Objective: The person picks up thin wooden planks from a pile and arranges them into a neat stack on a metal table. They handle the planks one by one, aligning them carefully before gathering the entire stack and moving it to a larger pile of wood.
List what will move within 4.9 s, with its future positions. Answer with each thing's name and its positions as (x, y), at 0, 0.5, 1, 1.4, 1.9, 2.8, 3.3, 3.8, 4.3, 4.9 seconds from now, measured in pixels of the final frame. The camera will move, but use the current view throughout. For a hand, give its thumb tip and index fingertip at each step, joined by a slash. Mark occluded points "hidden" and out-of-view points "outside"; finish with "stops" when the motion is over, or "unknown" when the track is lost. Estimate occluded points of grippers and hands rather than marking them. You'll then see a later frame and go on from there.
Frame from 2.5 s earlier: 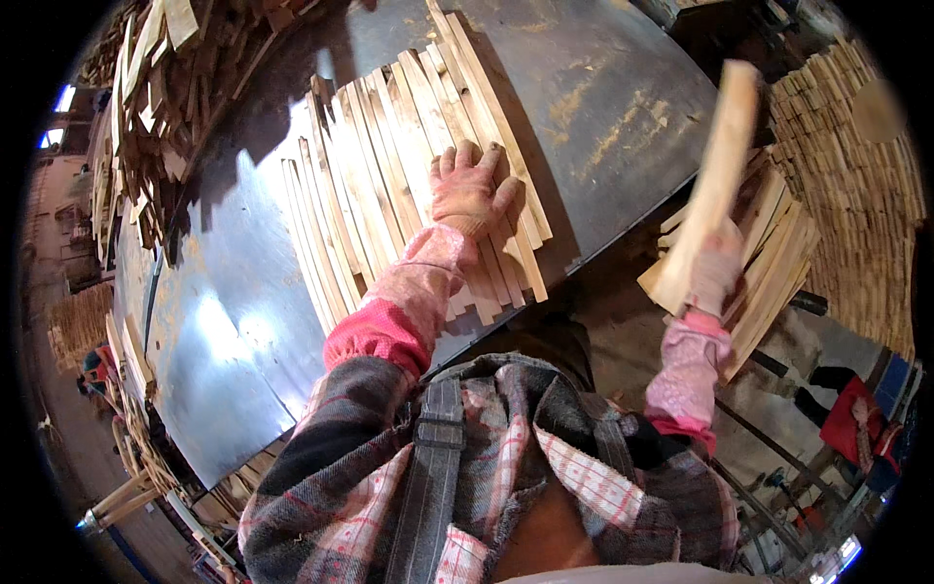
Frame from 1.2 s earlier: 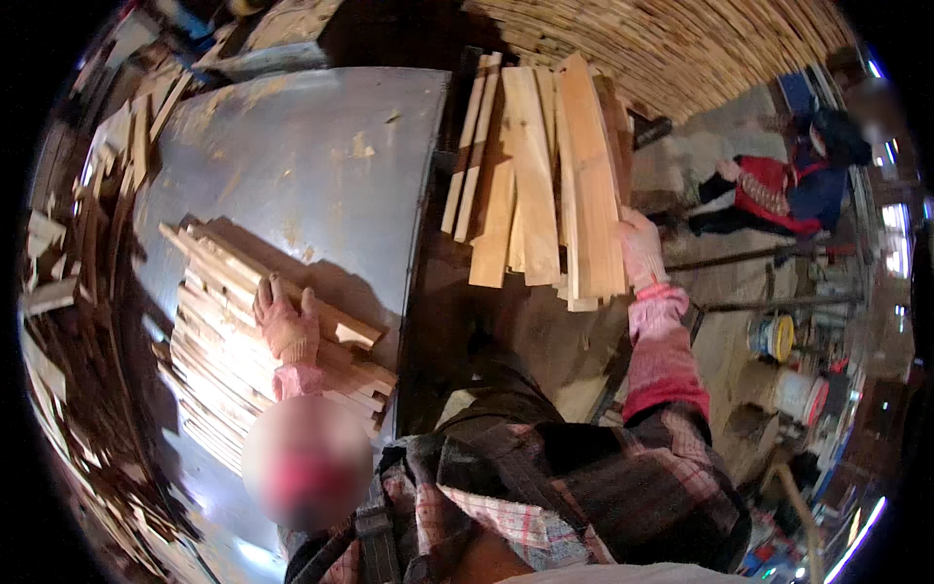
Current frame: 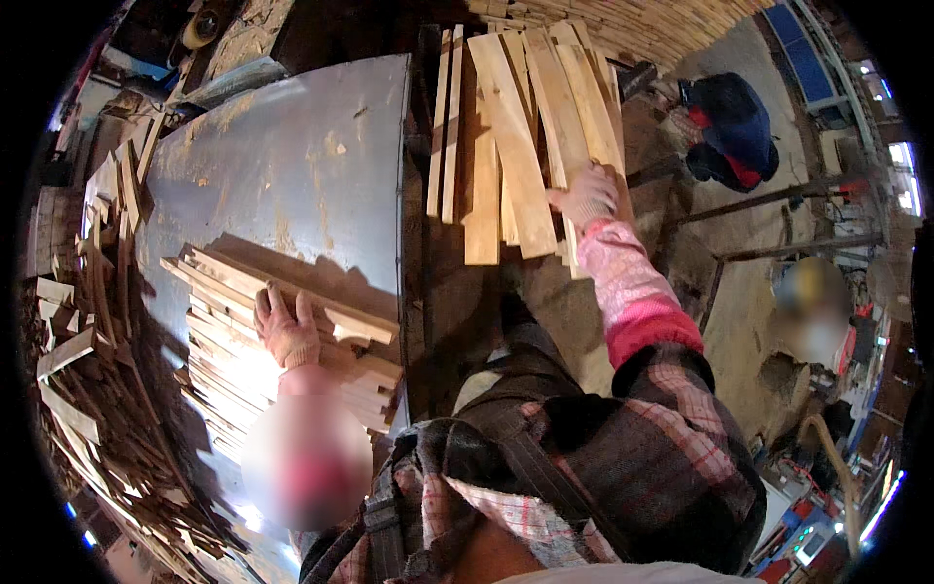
knotty orange wooden plank: (559, 134) (570, 141) (323, 224) (308, 290) stops
pale wooden plank: hidden hidden hidden (564, 155) (582, 124) (306, 278) (298, 286) (310, 277) stops
pale wooden plank: hidden hidden hidden (576, 123) (576, 123) (576, 123) (576, 123) (584, 111) (541, 135) (323, 271)
left hand: (302, 295)/(271, 282) (303, 303)/(275, 289) (321, 279)/(296, 262) (308, 293)/(282, 277) (307, 298)/(291, 287) (313, 290)/(281, 278) (296, 287)/(270, 279) (301, 276)/(279, 271) (309, 274)/(277, 269) (302, 255)/(275, 244)
right hand: (558, 189)/(588, 167) (600, 176)/(594, 165) (374, 248)/(372, 241) (441, 201)/(443, 177) (604, 191)/(610, 174) (354, 304)/(366, 276) (341, 318)/(348, 304) (575, 224)/(596, 198) (583, 233)/(571, 202) (398, 286)/(398, 257)

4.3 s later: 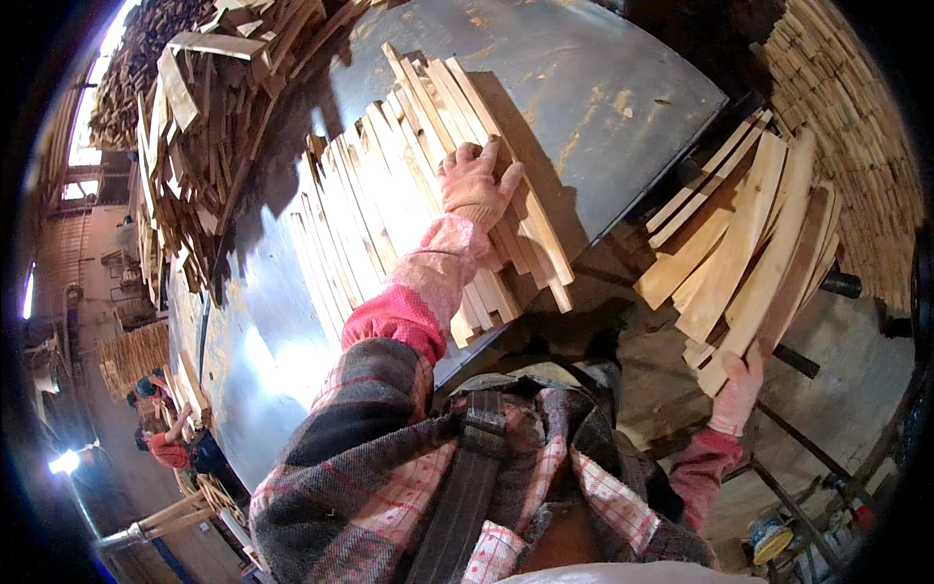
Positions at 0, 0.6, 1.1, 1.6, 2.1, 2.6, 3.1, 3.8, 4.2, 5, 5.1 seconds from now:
pale wooden plank: (776, 263) (529, 179) (529, 179) (529, 179) (529, 179) (529, 179) (529, 179) (529, 179) hidden hidden hidden
pale wooden plank: (741, 237) (741, 237) (758, 248) (743, 222) (545, 140) (528, 157) stops
pale wooden plank: hidden hidden hidden hidden (751, 230) (751, 230) (761, 237) (618, 153) (552, 166) (542, 164) (542, 164)
left hand: (517, 171)/(492, 141) (522, 151)/(506, 121) (526, 155)/(511, 124) (529, 158)/(517, 133) (532, 162)/(515, 128) (526, 158)/(513, 129) (530, 156)/(517, 126) (530, 161)/(515, 130) (528, 157)/(520, 129) stops
right hand: (728, 352)/(738, 321) (577, 251)/(594, 228) (741, 295)/(746, 288) (726, 306)/(723, 282) (573, 194)/(576, 183) (604, 203)/(627, 188) (724, 276)/(749, 274) (643, 228)/(642, 200) (578, 199)/(587, 191) (736, 273)/(739, 277) (741, 271)/(742, 281)

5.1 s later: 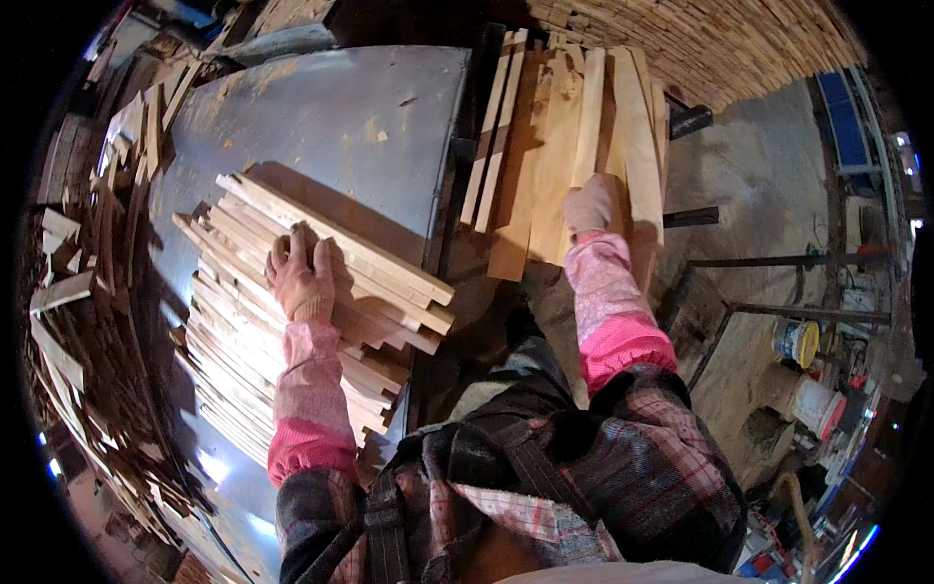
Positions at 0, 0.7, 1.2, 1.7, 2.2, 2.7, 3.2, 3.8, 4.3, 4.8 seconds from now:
pale wooden plank: (590, 150) (357, 221) (366, 235) (366, 235) (366, 235) (366, 235) hidden hidden hidden hidden
pale wooden plank: (639, 143) (639, 143) (646, 143) (578, 122) (375, 226) (375, 226) (375, 226) hidden hidden hidden
knotty pale wooden plank: hidden hidden (564, 166) (568, 161) (573, 156) (577, 152) (572, 135) (357, 189) (362, 191) (357, 206)
left hand: (326, 244)/(306, 223) (335, 229)/(315, 212) (346, 214)/(324, 192) stops
right hand: (588, 192)/(595, 199) (403, 240)/(397, 227) (623, 197)/(664, 183) (612, 228)/(608, 201) (442, 266)/(450, 254) (544, 195)/(584, 184) (564, 189)/(574, 184) (366, 199)/(383, 205) (378, 199)/(393, 206) (423, 194)/(424, 184)

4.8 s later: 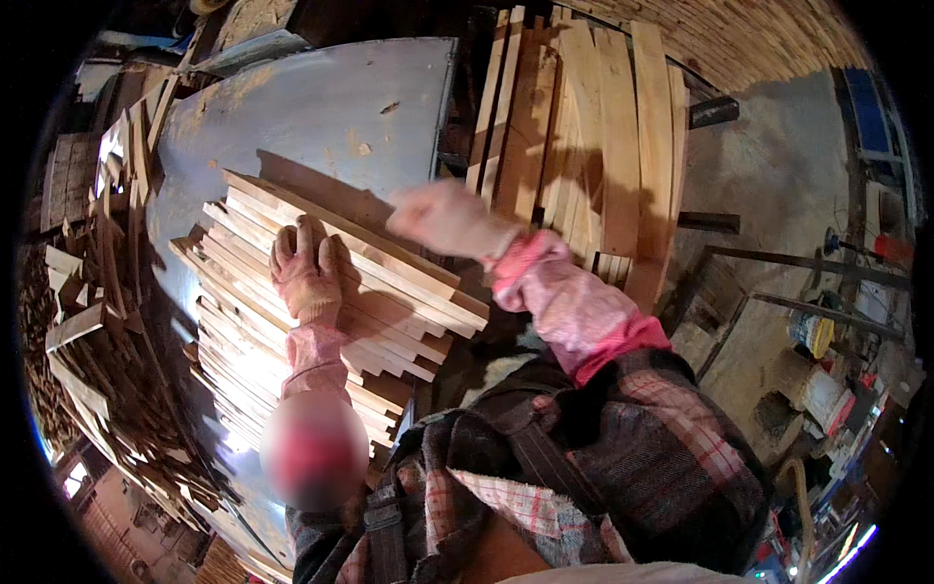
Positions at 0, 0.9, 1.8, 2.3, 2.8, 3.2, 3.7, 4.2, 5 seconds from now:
knotty pale wooden plank: (619, 139) (552, 152) (328, 195) (363, 228) (363, 228) (363, 228) hidden hidden hidden
pale wooden plank: (655, 134) (655, 134) (655, 134) (669, 134) (618, 136) (406, 161) (378, 222) (378, 222) hidden
pale wooden plank: hidden hidden hidden hidden hidden hidden (652, 128) (667, 144) (385, 215)
left hand: (332, 239)/(308, 214) (332, 239)/(309, 213) (337, 239)/(313, 218) (338, 209)/(309, 188) (346, 208)/(315, 186) (348, 211)/(316, 190) (335, 205)/(313, 184) (339, 211)/(320, 192) (332, 204)/(308, 188)
right hand: (404, 219)/(407, 203) (572, 240)/(578, 230) (430, 266)/(433, 250) (615, 199)/(645, 189) (654, 203)/(655, 197) (524, 243)/(507, 211) (578, 186)/(609, 161) (666, 227)/(660, 207) (460, 249)/(456, 230)

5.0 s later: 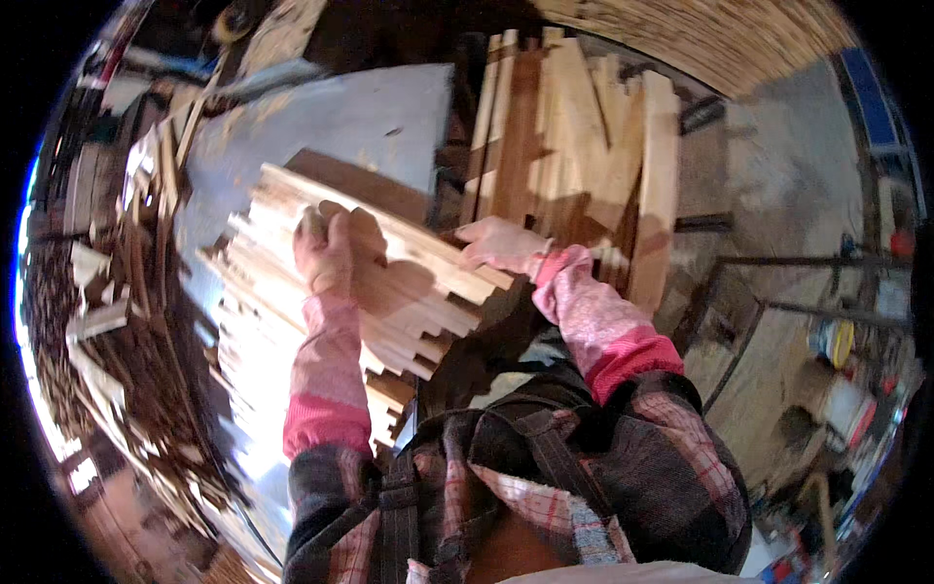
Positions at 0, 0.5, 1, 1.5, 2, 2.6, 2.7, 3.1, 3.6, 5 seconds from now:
wide pale wooden plank: (658, 187) (671, 184) (643, 185) (398, 196) (385, 222) (388, 215) (388, 215) hidden hidden hidden
tan wooden plank: (622, 168) (622, 168) (622, 168) (622, 168) (622, 168) (621, 119) (581, 113) (348, 175) (355, 196) (268, 293)
left hand: (341, 216)/(320, 201) (357, 202)/(335, 183) (364, 202)/(336, 182) (365, 201)/(329, 185) (347, 209)/(327, 189) (357, 200)/(341, 181) (362, 206)/(344, 184) (370, 199)/(340, 181) (359, 218)/(349, 192) (356, 301)/(356, 278)
right hand: (457, 255)/(457, 240) (631, 237)/(676, 218) (666, 253)/(638, 233) (464, 224)/(472, 196) (427, 225)/(434, 209) (616, 193)/(637, 166) (597, 198)/(610, 164) (390, 194)/(406, 170) (381, 225)/(393, 227) (407, 302)/(412, 305)

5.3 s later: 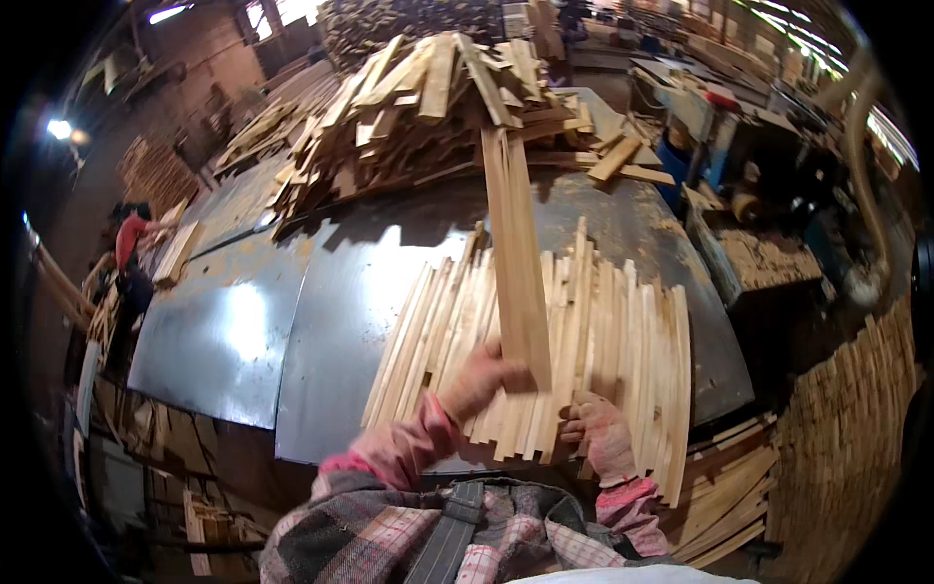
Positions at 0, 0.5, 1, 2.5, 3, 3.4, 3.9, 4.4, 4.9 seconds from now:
short pale wooden plank: hidden hidden (720, 497) (693, 371) (695, 352) (682, 362) (674, 381) stops
pale wooden plank: hidden hidden (722, 546) (722, 546) (722, 546) (722, 546) (694, 556) (694, 566) (709, 521)
left hand: (529, 363)/(536, 343) (508, 163)/(518, 164) (652, 378)/(662, 357) (655, 414)/(659, 390) (680, 403)/(686, 382) (669, 383)/(676, 364) (665, 379)/(670, 359) (670, 382)/(675, 364) (672, 389)/(679, 370)
right hand: (589, 406)/(574, 399) (597, 449)/(590, 449) (667, 535)/(677, 547) (676, 440)/(678, 442) (672, 410)/(672, 414) (656, 423)/(655, 426) (655, 575)/(652, 582) (667, 583)/outside (674, 550)/(672, 545)

